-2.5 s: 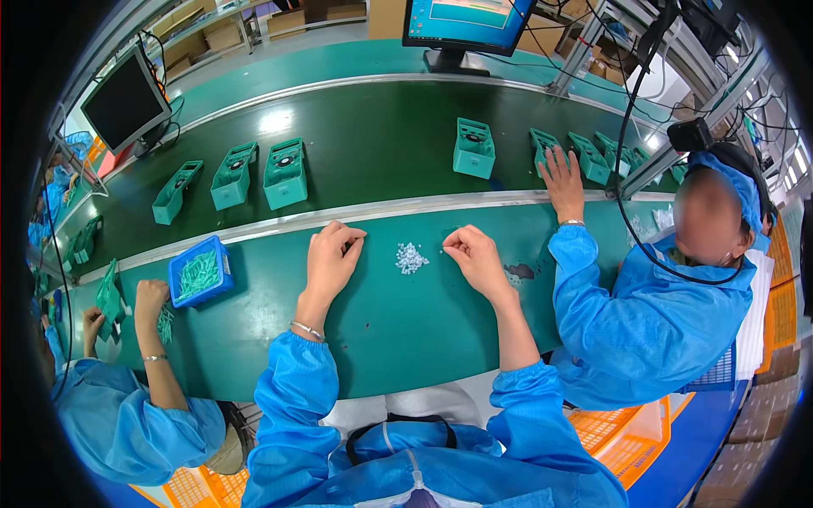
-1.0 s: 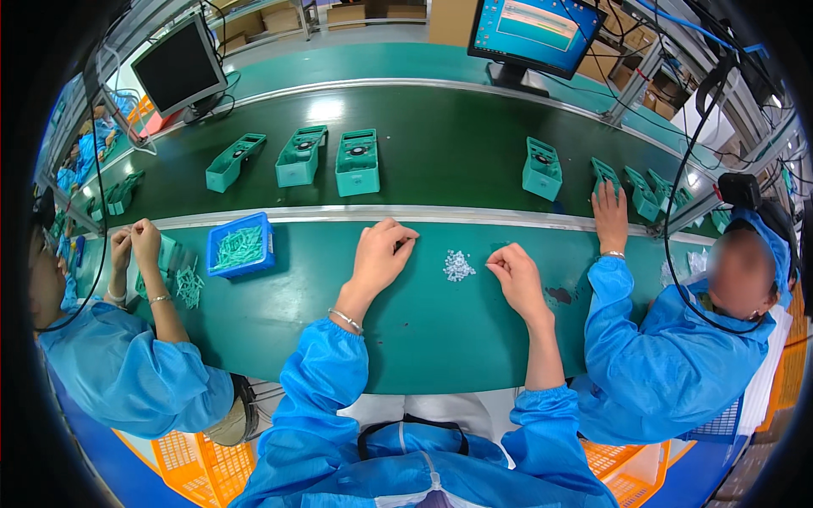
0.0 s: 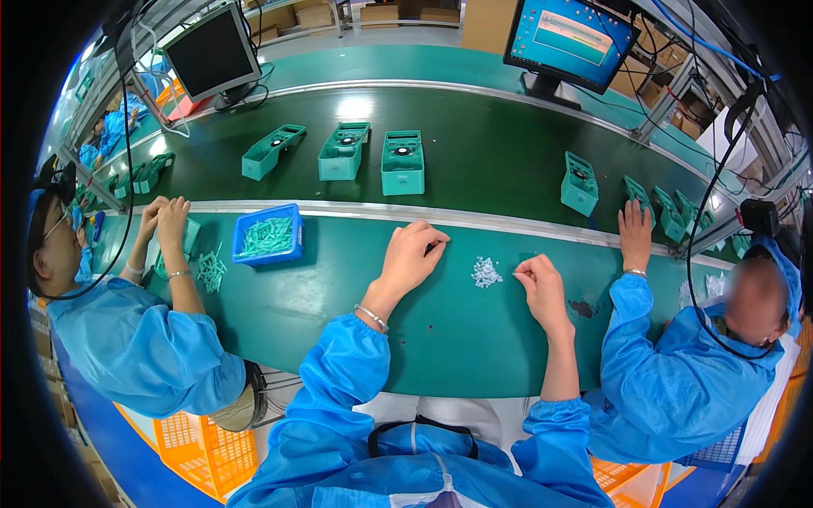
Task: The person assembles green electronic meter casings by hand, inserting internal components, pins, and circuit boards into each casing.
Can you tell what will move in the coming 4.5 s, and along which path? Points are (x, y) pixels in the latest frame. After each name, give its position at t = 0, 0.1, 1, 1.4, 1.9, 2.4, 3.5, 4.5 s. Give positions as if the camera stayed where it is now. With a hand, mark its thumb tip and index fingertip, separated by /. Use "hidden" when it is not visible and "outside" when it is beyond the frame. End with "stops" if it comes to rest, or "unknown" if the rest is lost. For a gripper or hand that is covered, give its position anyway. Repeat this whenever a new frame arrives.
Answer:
left hand: (440, 246)/(444, 244) (440, 246)/(444, 243) (440, 246)/(444, 243) (447, 251)/(447, 232) (507, 291)/(497, 237) (505, 274)/(509, 252) (359, 297)/(352, 263) (450, 328)/(436, 276)
right hand: (520, 275)/(523, 273) (520, 275)/(523, 273) (520, 275)/(522, 274) (508, 274)/(511, 273) (505, 267)/(506, 264) (515, 260)/(515, 258) (483, 364)/(487, 360) (490, 370)/(492, 364)

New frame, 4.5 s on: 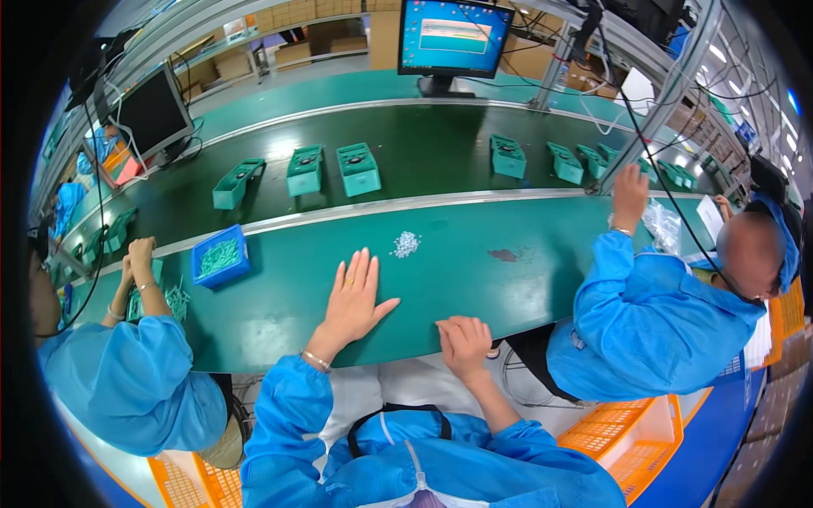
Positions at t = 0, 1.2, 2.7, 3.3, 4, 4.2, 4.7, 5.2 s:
left hand: (394, 301)/(371, 259) (341, 325)/(315, 288) (416, 262)/(398, 226) (403, 247)/(396, 220) (387, 233)/(387, 218) (387, 236)/(385, 220) (389, 241)/(388, 224) (389, 245)/(393, 225)
right hand: (441, 330)/(441, 322) (444, 327)/(443, 321) (415, 275)/(424, 234) (405, 270)/(403, 226) (385, 256)/(386, 243) (387, 253)/(388, 250) (405, 251)/(406, 245) (405, 248)/(408, 244)

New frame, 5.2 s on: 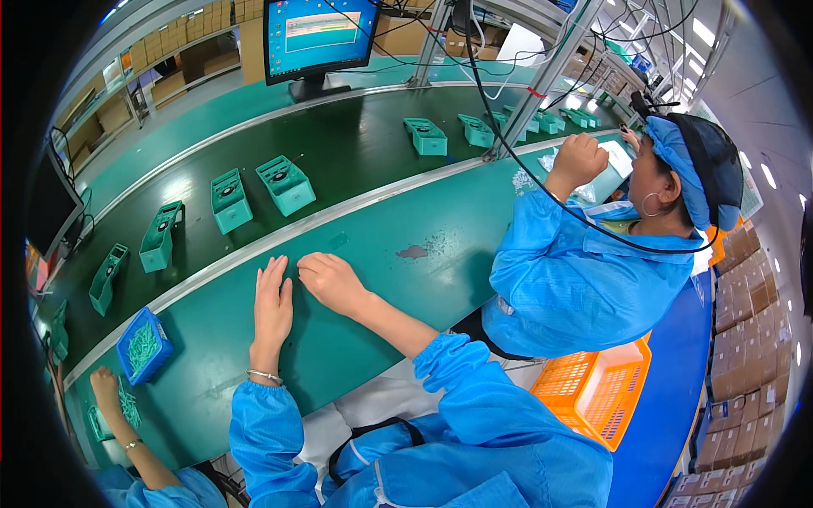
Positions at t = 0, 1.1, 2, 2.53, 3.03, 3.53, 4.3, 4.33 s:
pile of small white plastic pins: hidden hidden hidden hidden (328, 265) (330, 266) (310, 267) (310, 267)
left hand: (287, 281)/(285, 259) (334, 276)/(315, 241) (354, 253)/(366, 235) (322, 250)/(319, 222) (291, 253)/(287, 229) (309, 244)/(297, 222) (250, 258)/(248, 243) (252, 258)/(250, 242)
right hand: (304, 279)/(305, 275) (329, 234)/(324, 233) (403, 242)/(396, 240) (332, 257)/(330, 230) (334, 239)/(319, 232) (319, 231)/(309, 222) (326, 222)/(313, 222) (326, 222)/(312, 222)

